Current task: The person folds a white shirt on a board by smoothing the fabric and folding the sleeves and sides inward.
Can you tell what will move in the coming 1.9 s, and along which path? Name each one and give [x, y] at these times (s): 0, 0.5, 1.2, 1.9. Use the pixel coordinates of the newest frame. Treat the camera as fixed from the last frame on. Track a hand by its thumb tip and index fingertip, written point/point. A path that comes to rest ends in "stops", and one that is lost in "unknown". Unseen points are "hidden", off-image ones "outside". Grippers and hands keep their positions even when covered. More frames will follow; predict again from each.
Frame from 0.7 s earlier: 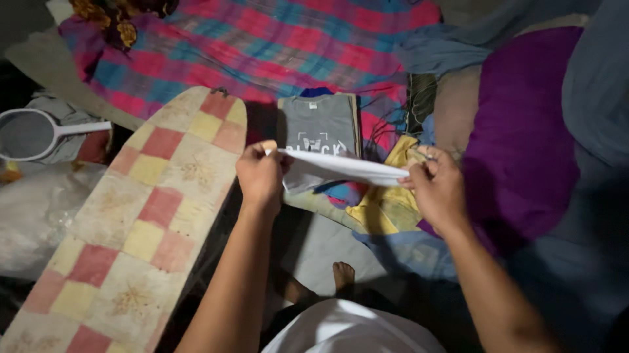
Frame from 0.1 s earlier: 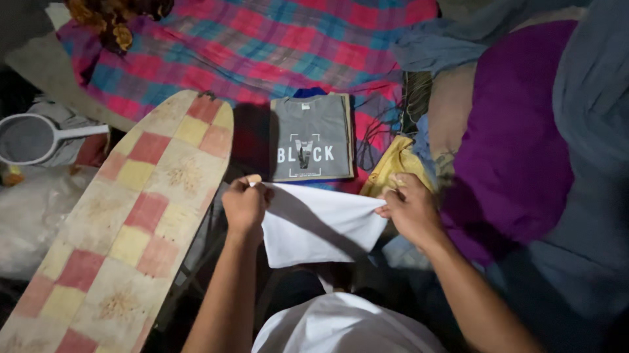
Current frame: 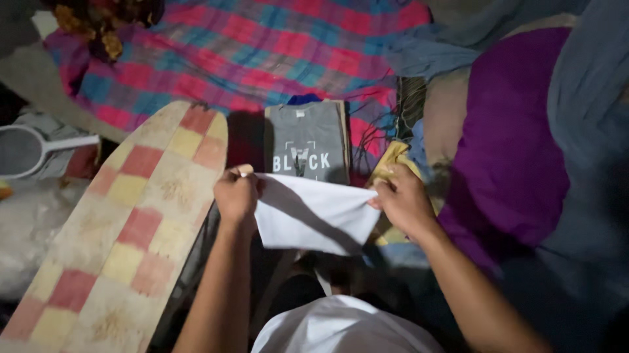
folded white polo shirt: [313, 213] [294, 92] [291, 142] [288, 153]
left hand: [250, 173]/[253, 170] [235, 56]/[238, 57] [244, 163]/[245, 159] [250, 231]/[251, 230]
right hand: [378, 182]/[381, 168] [349, 68]/[357, 59] [323, 166]/[331, 156] [348, 234]/[347, 224]

